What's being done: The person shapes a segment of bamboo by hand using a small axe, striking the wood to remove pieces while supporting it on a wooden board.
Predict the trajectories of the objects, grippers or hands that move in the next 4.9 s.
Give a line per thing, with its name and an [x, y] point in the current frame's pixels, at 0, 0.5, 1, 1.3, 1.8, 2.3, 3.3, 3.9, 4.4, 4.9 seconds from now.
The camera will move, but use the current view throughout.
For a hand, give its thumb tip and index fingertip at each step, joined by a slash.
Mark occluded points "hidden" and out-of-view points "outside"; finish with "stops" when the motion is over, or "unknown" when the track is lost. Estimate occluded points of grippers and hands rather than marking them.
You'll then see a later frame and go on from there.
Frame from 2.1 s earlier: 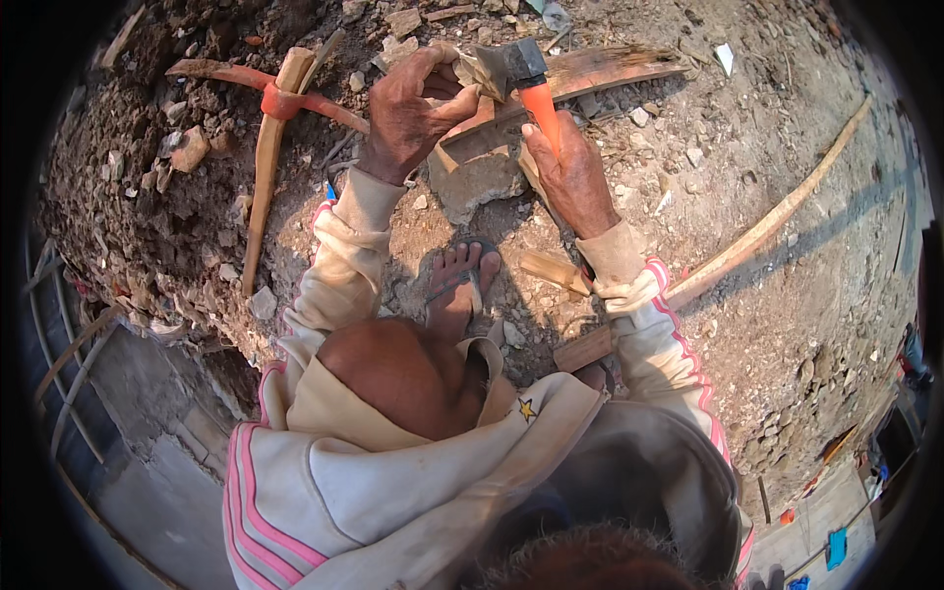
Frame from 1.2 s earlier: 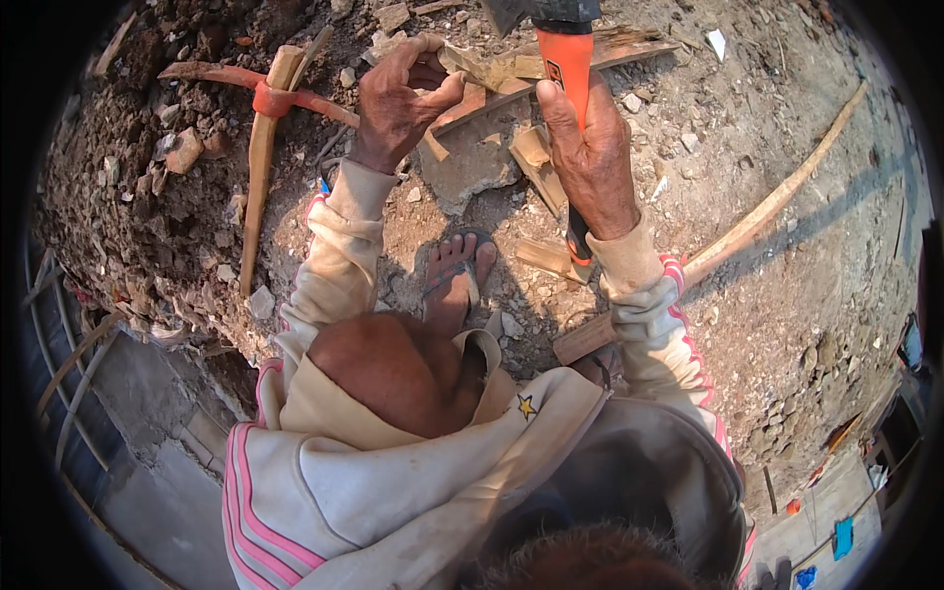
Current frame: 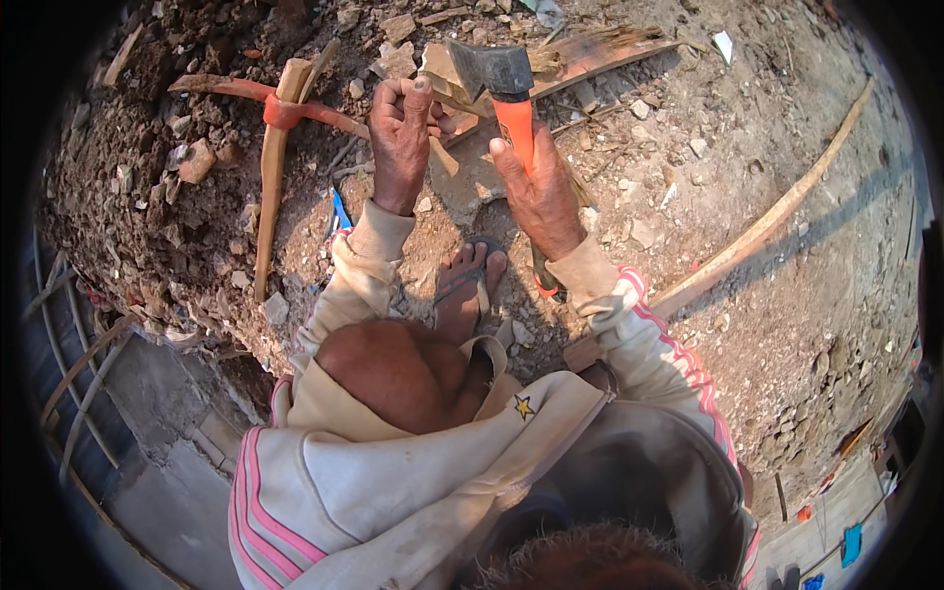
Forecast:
small axe with orange and black handle: [519, 142] [532, 127] [537, 124] [583, 122] [547, 119] [524, 125] [530, 129] [592, 110] [625, 114] [535, 118]
short flat bamboo piece: [454, 99] [469, 99] [475, 101] [465, 102] [466, 97] [463, 100] [472, 91] [529, 128] [543, 110] [447, 87]
weathered reddish wooden board: [563, 65] [563, 65] [563, 65] [563, 65] [563, 65] [563, 65] [563, 65] [562, 80] [581, 74] [512, 85]
left hand: [416, 83]/[432, 93] [439, 86]/[453, 109] [448, 87]/[463, 104] [437, 86]/[455, 100] [439, 84]/[451, 105] [427, 90]/[446, 100] [446, 69]/[463, 86] [509, 133]/[493, 104] [519, 126]/[520, 108] [425, 73]/[432, 91]
right hand: [495, 145]/[515, 137] [508, 132]/[529, 121] [514, 134]/[530, 121] [512, 122]/[535, 109] [514, 125]/[537, 109] [512, 127]/[532, 112] [510, 135]/[534, 128] [572, 103]/[577, 114] [609, 100]/[609, 115] [510, 131]/[533, 113]

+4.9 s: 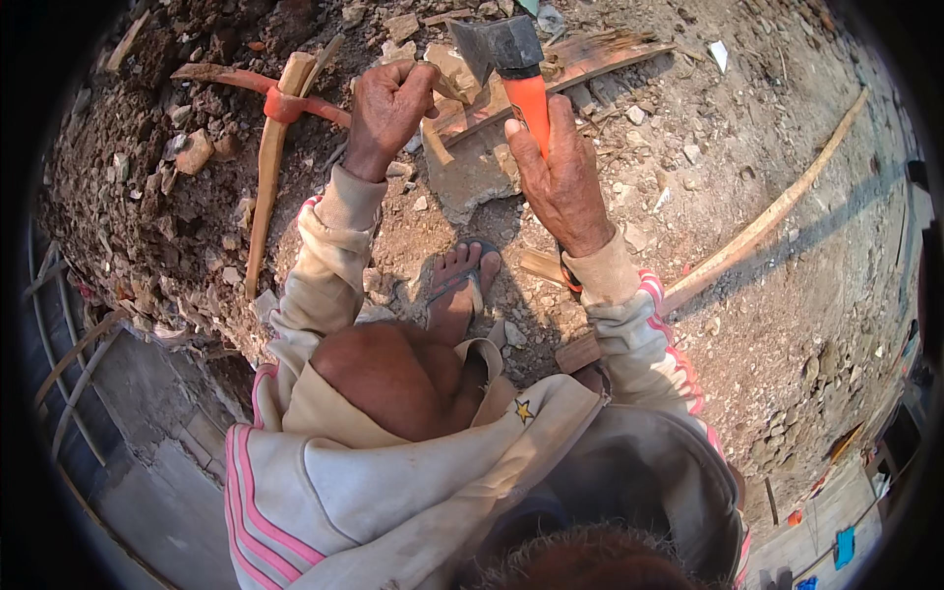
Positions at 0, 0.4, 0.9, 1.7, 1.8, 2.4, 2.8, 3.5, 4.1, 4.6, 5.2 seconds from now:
small axe with orange and black handle: [534, 118] [557, 106] [566, 97] [524, 119] [536, 108] [577, 95] [552, 99] [523, 122] [519, 127] [534, 113] [553, 88]
left hand: [427, 72]/[432, 90] [430, 72]/[446, 90] [422, 79]/[442, 93] [448, 83]/[459, 104] [440, 83]/[452, 106] [437, 79]/[449, 103] [439, 80]/[451, 95] [436, 79]/[449, 99] [410, 78]/[404, 86] [427, 94]/[418, 75] [430, 100]/[419, 78]
right hand: [509, 130]/[532, 114] [513, 106]/[541, 87] [524, 100]/[537, 94] [506, 115]/[528, 114] [511, 103]/[530, 96] [521, 91]/[545, 86] [517, 99]/[533, 94] [502, 122]/[524, 113] [498, 132]/[523, 132] [508, 118]/[527, 105] [498, 94]/[530, 70]

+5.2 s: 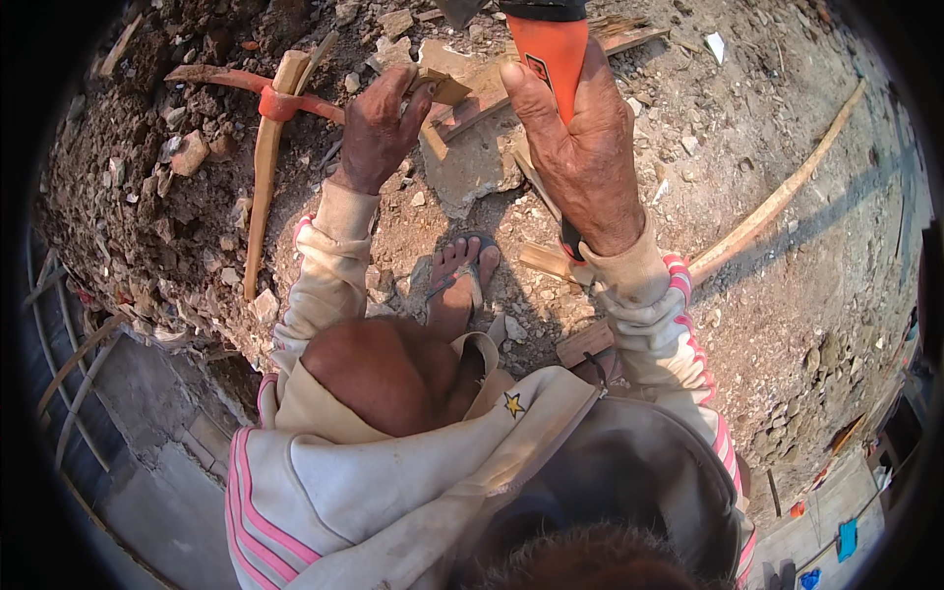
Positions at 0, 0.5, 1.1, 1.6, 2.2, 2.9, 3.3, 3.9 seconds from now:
small axe with orange and black handle: [558, 80] [572, 83] [521, 110] [541, 113] [518, 90] [502, 120] [520, 106] [524, 89]
left hand: [432, 92]/[421, 71] [422, 95]/[411, 72] [430, 85]/[414, 65] [429, 94]/[415, 76] [423, 95]/[409, 79] [434, 71]/[426, 40] [429, 68]/[422, 53] [434, 91]/[423, 74]
right hand: [502, 85]/[534, 62] [511, 81]/[534, 67] [495, 112]/[518, 100] [511, 110]/[531, 100] [483, 104]/[508, 85] [486, 133]/[505, 107] [496, 113]/[517, 99] [495, 100]/[518, 86]

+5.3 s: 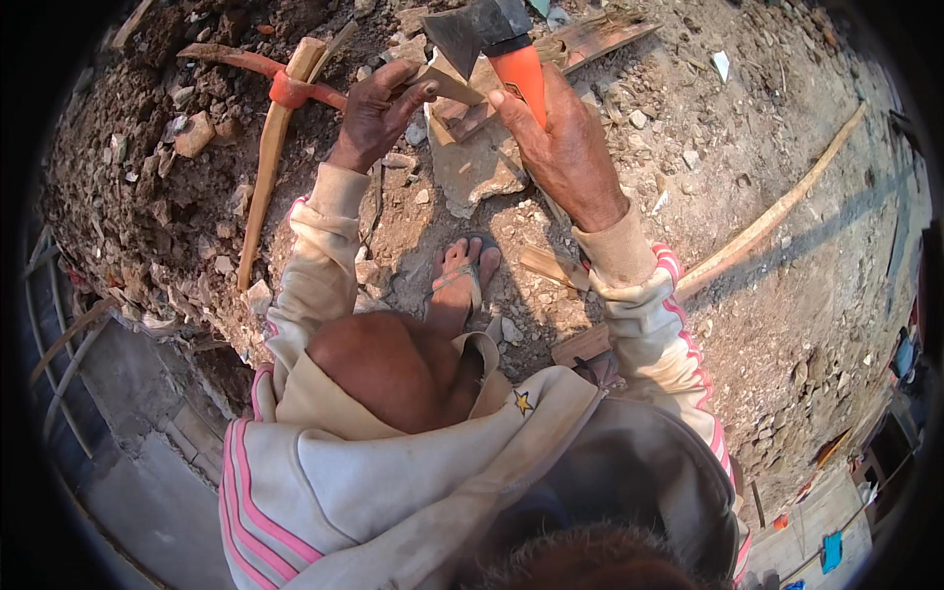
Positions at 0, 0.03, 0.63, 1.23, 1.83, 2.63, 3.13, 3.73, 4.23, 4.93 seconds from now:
small axe with orange and black handle: [525, 91] [528, 83] [531, 119] [554, 107] [547, 110] [548, 109] [518, 114] [533, 127] [522, 138] [510, 132]
short flat bamboo piece: [453, 87] [451, 82] [455, 80] [454, 137] [443, 165] [442, 86] [455, 88] [455, 94] [451, 89] [448, 86]
left hand: [435, 90]/[428, 79] [435, 88]/[428, 77] [446, 74]/[435, 61] [472, 121]/[459, 73] [459, 157]/[477, 117] [429, 94]/[422, 81] [445, 95]/[437, 76] [443, 98]/[445, 78] [454, 100]/[450, 63] [448, 99]/[453, 74]
right hand: [500, 99]/[525, 86] [496, 93]/[522, 80] [512, 124]/[534, 116] [523, 103]/[538, 102] [508, 111]/[526, 105] [520, 109]/[537, 105] [498, 125]/[520, 104] [510, 134]/[533, 128] [500, 143]/[524, 140] [494, 142]/[520, 125]

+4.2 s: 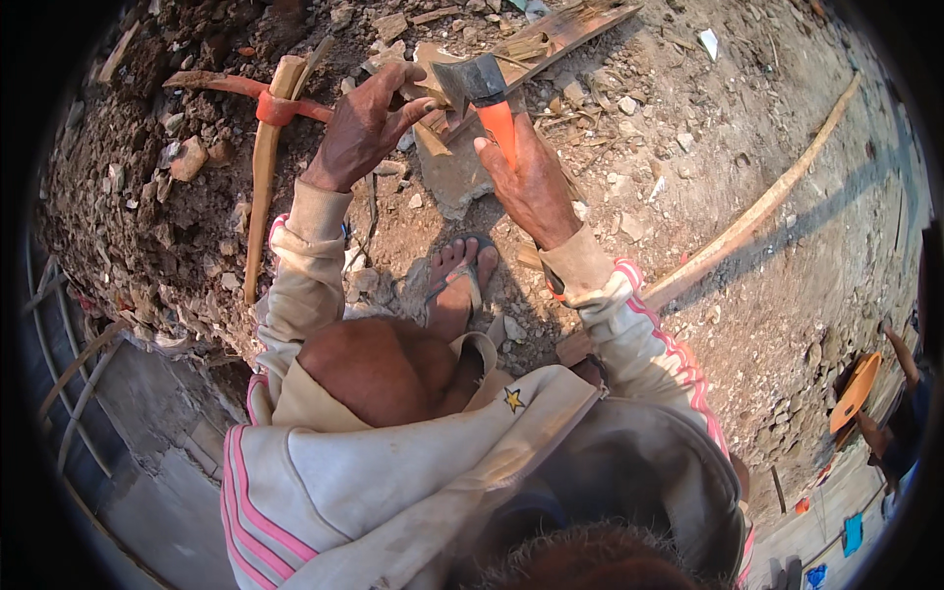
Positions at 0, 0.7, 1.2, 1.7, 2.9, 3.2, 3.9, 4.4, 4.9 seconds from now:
small axe with orange and black handle: [503, 137] [489, 131] [491, 115] [490, 117] [489, 122] [517, 115] [517, 116] [501, 98] [493, 113]
left hand: [431, 107]/[422, 71] [426, 105]/[428, 81] [425, 100]/[422, 79] [425, 102]/[411, 77] [429, 85]/[424, 85] [417, 83]/[417, 84] [377, 84]/[377, 83] [420, 87]/[411, 73] [430, 83]/[422, 67]
right hand: [480, 145]/[505, 139] [474, 144]/[499, 124] [469, 128]/[497, 116] [469, 127]/[496, 118] [476, 125]/[501, 113] [495, 109]/[506, 122] [493, 113]/[511, 125] [474, 103]/[497, 92] [475, 124]/[504, 110]

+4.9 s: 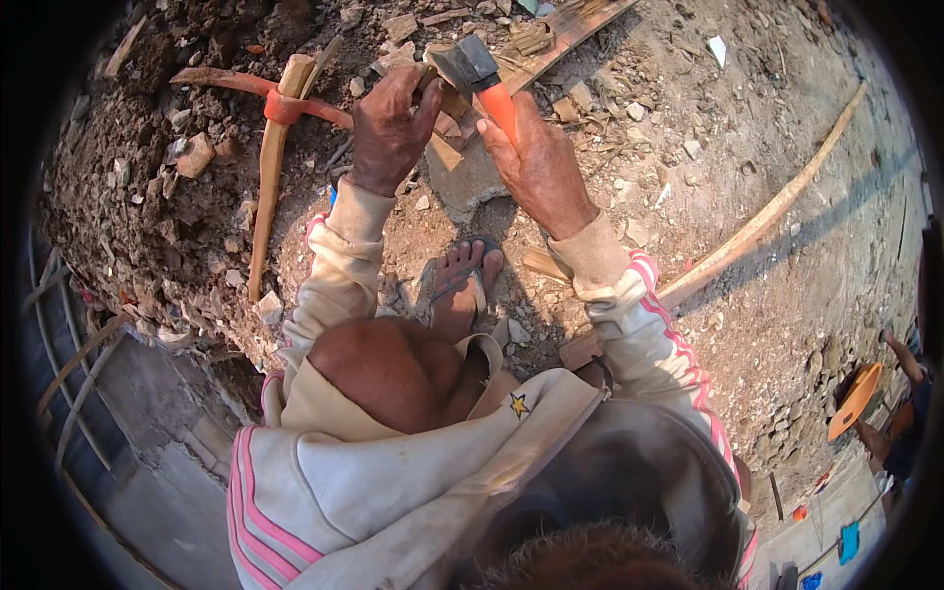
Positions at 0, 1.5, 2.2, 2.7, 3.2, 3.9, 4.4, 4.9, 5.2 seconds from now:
small axe with orange and black handle: [501, 118] [557, 134] [507, 125] [519, 121] [639, 170] [632, 148] stops
short flat bamboo piece: [448, 97] [410, 113] [434, 100] [434, 103] [424, 115] [436, 125] [423, 118] [332, 131] [338, 127]
pickaxe with red head and wooden handle: [276, 134] [276, 134] [276, 134] [276, 134] [276, 134] [276, 134] [284, 132] [299, 177] [308, 179]
left hand: [438, 86]/[430, 69] [398, 128]/[391, 105] [417, 107]/[411, 89] [413, 105]/[403, 94] [398, 143]/[410, 149] [347, 111]/[345, 95] [318, 126]/[288, 112] [338, 180]/[316, 141] [352, 188]/[328, 140]
right hand: [483, 127]/[512, 114] [535, 113]/[542, 121] [493, 135]/[512, 116] [504, 129]/[523, 118] [631, 150]/[631, 165] [458, 155]/[465, 110] [441, 138]/[451, 104] [356, 146]/[345, 103] [356, 140]/[344, 102]

